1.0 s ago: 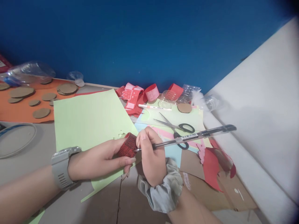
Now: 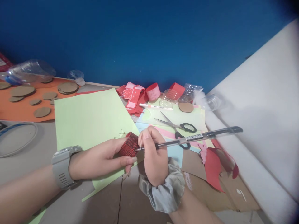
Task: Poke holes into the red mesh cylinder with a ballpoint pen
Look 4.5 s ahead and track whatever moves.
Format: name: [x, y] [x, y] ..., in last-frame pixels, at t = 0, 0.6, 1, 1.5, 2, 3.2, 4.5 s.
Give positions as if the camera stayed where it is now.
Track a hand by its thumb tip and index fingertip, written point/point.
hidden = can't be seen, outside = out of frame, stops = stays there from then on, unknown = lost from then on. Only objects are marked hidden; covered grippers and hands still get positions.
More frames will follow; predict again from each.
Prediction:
black ballpoint pen: [189, 139] [193, 142] [192, 142] [188, 139] [188, 139] [184, 138] [183, 138]
left hand: [137, 158]/[132, 163] [137, 157]/[133, 163] [137, 154]/[132, 163] [134, 151]/[134, 163] stops
right hand: [144, 129]/[148, 148] [145, 129]/[148, 150] [145, 129]/[148, 150] [144, 129]/[147, 148] [142, 129]/[145, 149] [140, 132]/[145, 148] [135, 134]/[146, 148]

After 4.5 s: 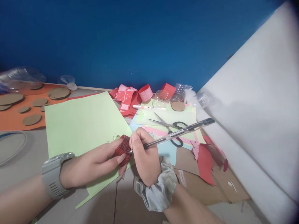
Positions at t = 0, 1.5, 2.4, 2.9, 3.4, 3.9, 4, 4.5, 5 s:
black ballpoint pen: [172, 136] [180, 145] [176, 141] [176, 141] [182, 145] [175, 142] [174, 141] [172, 138] [172, 137]
red mesh cylinder: [123, 149] [123, 149] [123, 150] [122, 150] [123, 150] [121, 155] stops
left hand: [126, 153]/[125, 166] [125, 152]/[124, 165] [125, 151]/[126, 162] [124, 151]/[124, 163] [125, 151]/[126, 163] [124, 156]/[119, 169] [124, 157]/[121, 168] [126, 153]/[121, 165] [125, 153]/[122, 164]
right hand: [127, 136]/[138, 149] [131, 134]/[136, 152] [131, 132]/[137, 151] [131, 131]/[135, 150] [134, 132]/[137, 152] [133, 133]/[136, 153] [134, 132]/[136, 152] [133, 130]/[137, 148] [131, 132]/[139, 148]

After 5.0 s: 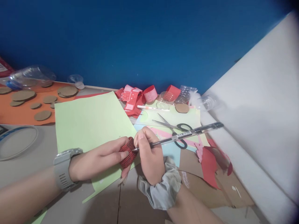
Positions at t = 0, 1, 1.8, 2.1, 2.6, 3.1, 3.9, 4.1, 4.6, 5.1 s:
black ballpoint pen: [178, 137] [178, 140] [178, 141] [177, 140] [178, 140] [192, 154] [188, 143] stops
right hand: [137, 131]/[144, 147] [137, 130]/[142, 148] [138, 131]/[142, 148] [137, 130]/[142, 148] [137, 132]/[142, 148] [143, 133]/[143, 151] [145, 128]/[145, 148] stops

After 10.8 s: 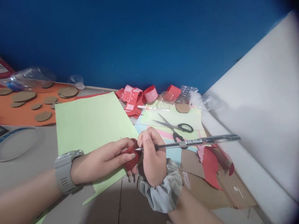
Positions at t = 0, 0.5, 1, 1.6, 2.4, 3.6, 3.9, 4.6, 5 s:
black ballpoint pen: [188, 143] [185, 145] [186, 146] [187, 145] [186, 144] [186, 144] [191, 150] [188, 147] [189, 148]

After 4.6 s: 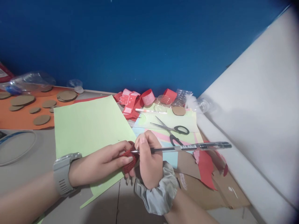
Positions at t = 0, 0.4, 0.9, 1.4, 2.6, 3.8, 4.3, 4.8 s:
black ballpoint pen: [182, 148] [183, 149] [183, 149] [182, 149] [194, 163] [192, 159] stops

